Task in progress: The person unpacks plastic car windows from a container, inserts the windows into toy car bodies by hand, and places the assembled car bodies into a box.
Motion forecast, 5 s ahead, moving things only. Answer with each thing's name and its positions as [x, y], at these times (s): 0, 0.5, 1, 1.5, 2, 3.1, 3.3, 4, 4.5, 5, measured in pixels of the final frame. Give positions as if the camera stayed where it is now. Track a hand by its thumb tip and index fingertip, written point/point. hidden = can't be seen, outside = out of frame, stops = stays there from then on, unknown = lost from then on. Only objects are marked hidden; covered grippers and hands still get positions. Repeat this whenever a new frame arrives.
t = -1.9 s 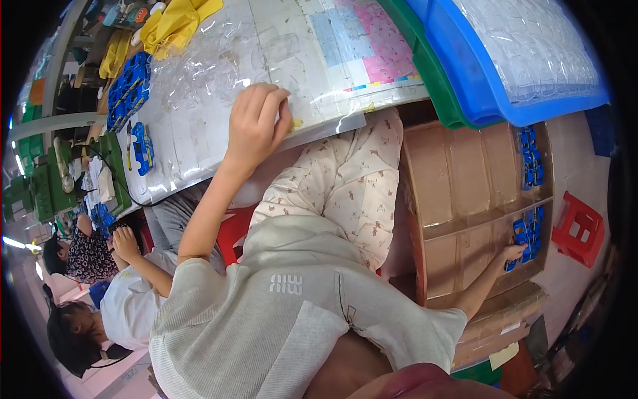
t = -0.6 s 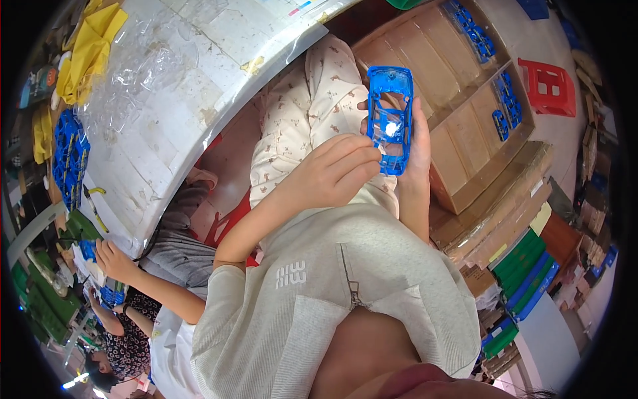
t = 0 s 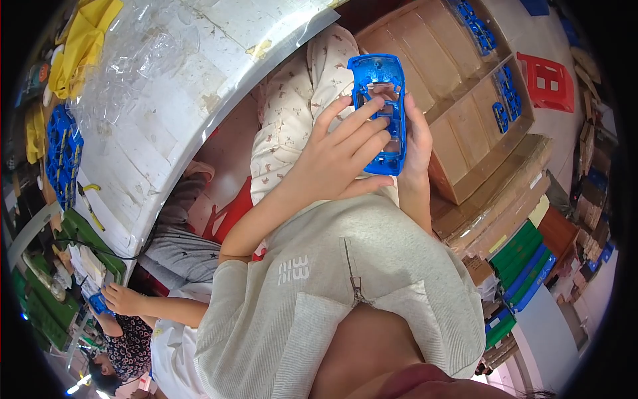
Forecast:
blue toy car body: [380, 115] [366, 127] [354, 119] [362, 116] [364, 114] [350, 98] [323, 102] [311, 107] [96, 170] [98, 180]
clear plastic car window: [382, 120] [370, 132] [360, 123] [364, 117] [365, 116] [349, 100] [326, 101] [291, 112] hidden hidden
left hand: [387, 174]/[381, 145] [366, 113]/[356, 98] [352, 98]/[345, 91] [363, 101]/[349, 87] [363, 100]/[351, 81] [380, 126]/[328, 74] [301, 75]/[333, 66] [253, 94]/[305, 70] [106, 154]/[92, 179] [117, 94]/[111, 92]
right hand: [410, 95]/[383, 90] [396, 105]/[366, 90] [368, 117]/[362, 103] [372, 104]/[369, 95] [371, 105]/[365, 87] [361, 122]/[369, 97] [349, 177]/[347, 130] [422, 144]/[406, 145] [485, 118]/[491, 117] [486, 107]/[495, 111]

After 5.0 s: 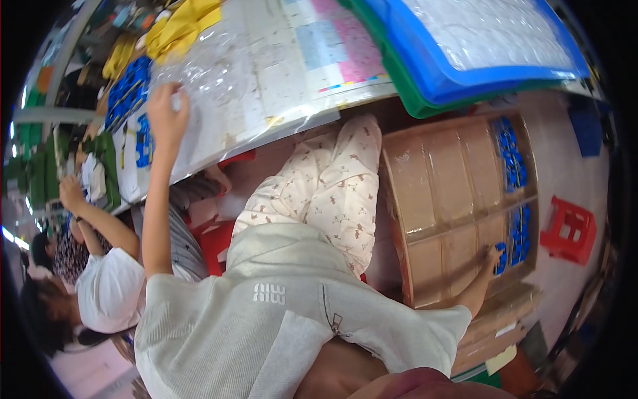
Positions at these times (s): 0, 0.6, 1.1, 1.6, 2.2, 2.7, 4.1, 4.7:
blue toy car body: [500, 258] [502, 251] [477, 242] [385, 204] [351, 216] [348, 206] [301, 211] [312, 213]
clear plastic car window: hidden hidden hidden [321, 40] [347, 117] [364, 215] [336, 216] [339, 213]
left hand: [182, 91]/[180, 87] [249, 62]/[253, 51] [260, 25]/[264, 12] [315, 38]/[325, 29] [336, 134]/[341, 125] [336, 242]/[336, 240] [340, 195]/[338, 186] [339, 202]/[336, 190]
right hand: [494, 242]/[502, 249] [509, 257]/[502, 251] [481, 261]/[477, 242] [404, 234]/[407, 201] [398, 222]/[378, 194] [400, 214]/[379, 180] [348, 218]/[353, 195] [349, 206]/[352, 209]

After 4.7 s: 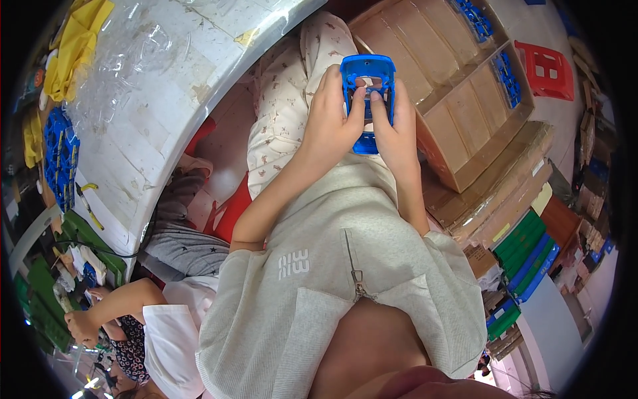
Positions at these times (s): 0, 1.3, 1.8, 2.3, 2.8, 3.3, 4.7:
blue toy car body: [368, 102] [362, 86] [281, 109] [319, 89] [176, 146] [116, 200] hidden
blue toy car body: hidden hidden hidden hidden [506, 102] [503, 95] [359, 88]
clear plastic car window: [368, 104] [363, 90] [279, 108] [317, 88] hidden hidden hidden
clear plastic car window: hidden hidden hidden hidden hidden [178, 43] [258, 27]
left hand: [363, 91]/[352, 81] [382, 102]/[352, 68] [298, 111]/[261, 66] [334, 94]/[304, 53] [174, 128]/[143, 130] [103, 185]/[88, 199] [260, 29]/[254, 25]
right hand: [375, 90]/[379, 94] [371, 106]/[374, 86] [468, 80]/[466, 73] [492, 66]/[493, 75] [491, 81]/[495, 83] [489, 75]/[492, 77] [369, 79]/[369, 74]

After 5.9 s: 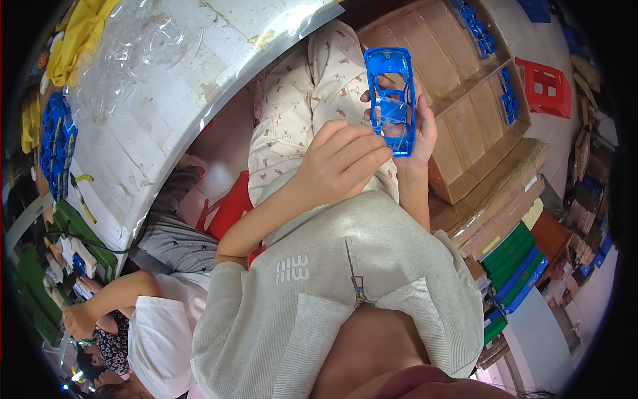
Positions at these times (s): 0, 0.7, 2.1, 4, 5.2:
blue toy car body: [391, 102] [380, 105] [383, 109] [348, 115] [344, 119]
clear plastic car window: [392, 118] [380, 118] [386, 112] [352, 117] [345, 99]
left hand: [374, 158]/[385, 153] [368, 169]/[385, 162] [371, 159]/[379, 153] [347, 102]/[338, 95] [360, 131]/[329, 96]
right hand: [423, 95]/[397, 69] [414, 95]/[380, 78] [415, 102]/[388, 82] [355, 106]/[355, 106] [359, 131]/[358, 118]

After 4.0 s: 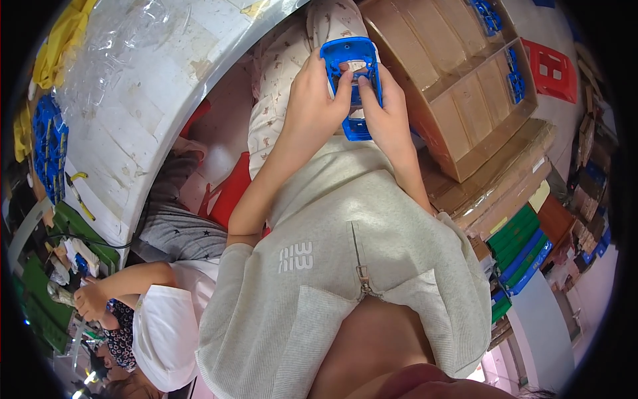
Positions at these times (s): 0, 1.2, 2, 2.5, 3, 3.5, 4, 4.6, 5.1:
blue toy car body: [354, 88] [351, 91] [102, 188] [99, 202] [99, 202] [99, 202] [99, 202] hidden hidden
blue toy car body: hidden hidden hidden [508, 35] [484, 16] [484, 20] [484, 27] [361, 49] [362, 55]
clear plastic car window: hidden hidden hidden hidden hidden hidden [174, 31] [171, 10] outside
left hand: [353, 73]/[343, 66] [369, 104]/[334, 67] [97, 169]/[94, 173] [112, 124]/[91, 118] [208, 11]/outside [217, 15]/outside [188, 43]/[161, 41] [190, 13]/outside outside
right hand: [362, 78]/[361, 78] [366, 104]/[365, 91] [359, 157]/[347, 142] [456, 46]/[455, 38] [477, 26]/[487, 32] [485, 14]/[490, 21] [495, 42]/[486, 37] [397, 59]/[376, 45] [398, 61]/[378, 56]

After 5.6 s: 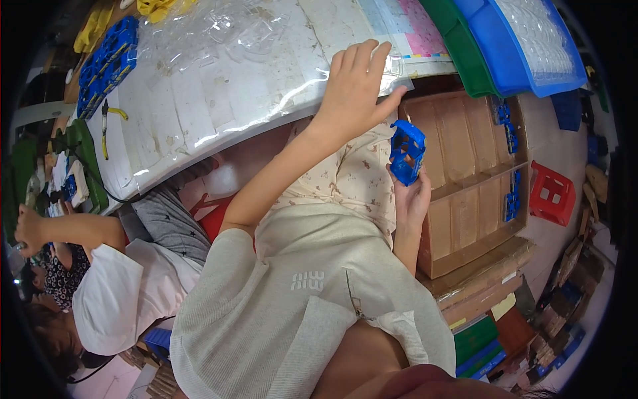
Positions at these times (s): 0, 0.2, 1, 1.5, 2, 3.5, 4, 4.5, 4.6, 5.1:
blue toy car body: [406, 152] [434, 156] [438, 159] [421, 156] [414, 155] [405, 159] [396, 162] stops
clear plastic car window: [384, 68] [369, 62] [406, 177] [419, 157] [411, 161] [402, 167] [392, 171] stops
left hand: [403, 91]/[386, 52] [399, 97]/[388, 74] [387, 200]/[401, 203] [390, 189]/[407, 186] [404, 197]/[407, 173] [375, 160]/[368, 155] [386, 150]/[380, 133] [390, 154]/[381, 143] [389, 154]/[381, 143] [388, 152]/[385, 132]
right hand: [424, 167]/[412, 151] [440, 173]/[427, 152] [458, 174]/[431, 147] [441, 171]/[425, 143] [437, 169]/[421, 142] [430, 174]/[407, 142] [418, 179]/[396, 147] [396, 161]/[396, 153] stops

